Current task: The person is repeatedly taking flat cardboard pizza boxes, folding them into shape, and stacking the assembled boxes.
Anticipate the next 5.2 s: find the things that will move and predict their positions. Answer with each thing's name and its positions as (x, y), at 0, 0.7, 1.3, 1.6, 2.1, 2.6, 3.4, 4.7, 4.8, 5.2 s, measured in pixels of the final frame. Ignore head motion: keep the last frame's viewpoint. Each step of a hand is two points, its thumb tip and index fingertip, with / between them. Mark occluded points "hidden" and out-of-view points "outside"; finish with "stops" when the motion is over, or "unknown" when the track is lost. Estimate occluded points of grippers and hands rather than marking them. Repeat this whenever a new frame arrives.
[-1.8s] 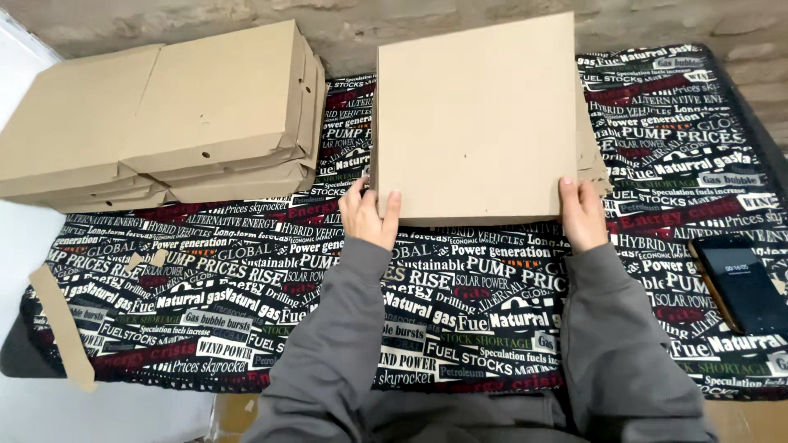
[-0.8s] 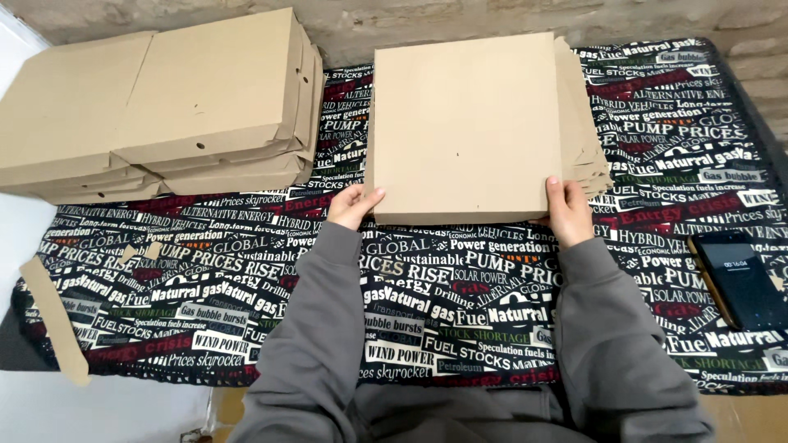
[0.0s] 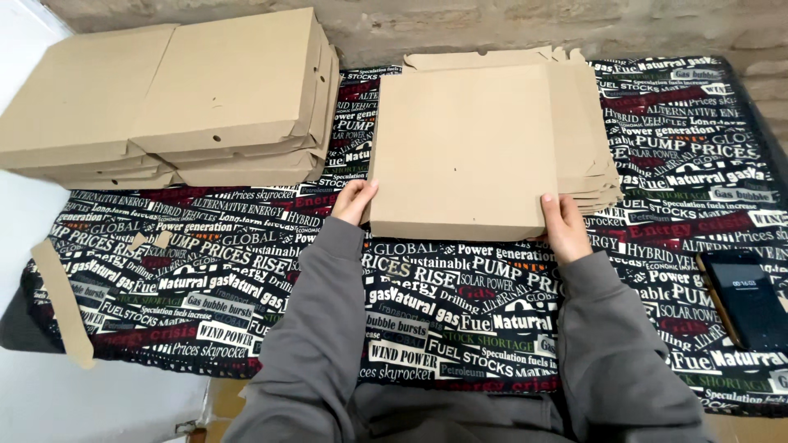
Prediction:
folded brown cardboard pizza box: (461, 150) (432, 202) (432, 195) (425, 203) (432, 209) (460, 266) (480, 282) (506, 173) (503, 182) (502, 182)
left hand: (378, 182)/(377, 186) (326, 168)/(325, 166) (315, 165)/(316, 163) (309, 168)/(307, 165) (318, 164)/(315, 156) (367, 181)/(372, 170) (388, 189)/(393, 177) (421, 242)/(401, 161) (421, 234)/(402, 160) (421, 227)/(410, 190)
right hand: (549, 193)/(544, 200) (543, 214)/(537, 208) (548, 207)/(543, 190) (540, 206)/(536, 193) (539, 209)/(535, 198) (551, 208)/(538, 205) (562, 189)/(568, 181) (603, 188)/(593, 182) (594, 191)/(586, 186) (596, 188)/(588, 186)

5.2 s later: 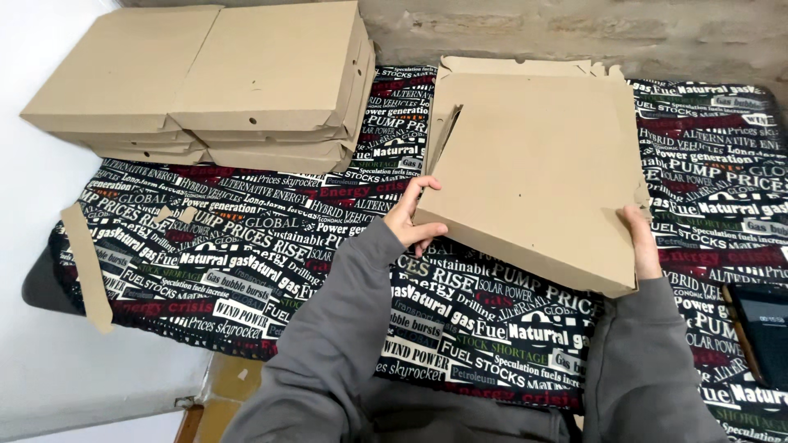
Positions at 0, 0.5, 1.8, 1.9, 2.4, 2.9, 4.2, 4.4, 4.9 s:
folded brown cardboard pizza box: (532, 191) (422, 80) (101, 51) (102, 50) (116, 45) (185, 48) stops
open cardboard pizza box blank: (538, 130) (538, 130) (538, 130) (538, 130) (538, 130) (538, 130) (519, 165) stops
left hand: (445, 228)/(438, 190) (386, 185)/(354, 154) (159, 101)/(141, 105) (158, 100)/(140, 104) (209, 65)/(175, 46) (455, 195)/(459, 182) (458, 245)/(450, 241) (460, 238)/(458, 235) (457, 238)/(456, 233)
right hand: (625, 207)/(616, 205) (642, 204)/(615, 193) (590, 215)/(576, 206) (590, 217)/(575, 206) (578, 221)/(567, 209) (562, 225)/(564, 212) (533, 235)/(546, 234) (531, 235)/(541, 235) (524, 239)/(531, 236)

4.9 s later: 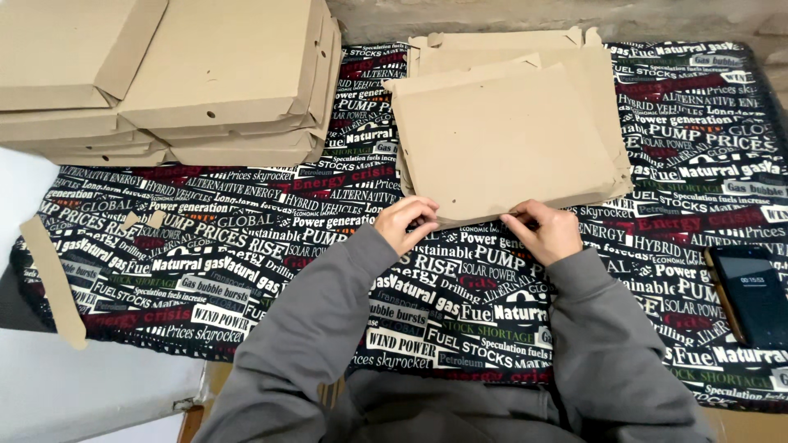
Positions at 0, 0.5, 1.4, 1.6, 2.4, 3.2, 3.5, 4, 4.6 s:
open cardboard pizza box blank: (492, 139) (496, 143) (497, 136) (495, 136) (499, 140) (481, 145) (500, 154) (468, 179) (457, 208)
left hand: (437, 223)/(435, 218) (431, 230)/(422, 192) (399, 221)/(400, 195) (400, 207)/(400, 204) (428, 228)/(427, 191) (399, 190)/(402, 171) (403, 195)/(397, 170) (359, 174)/(357, 168) (342, 162)/(342, 155)
right hand: (506, 217)/(512, 214) (526, 201)/(529, 202) (540, 213)/(537, 205) (542, 214)/(539, 204) (536, 221)/(521, 219) (506, 226)/(506, 220) (563, 199)/(572, 214) (579, 222)/(578, 184) (562, 228)/(548, 191)

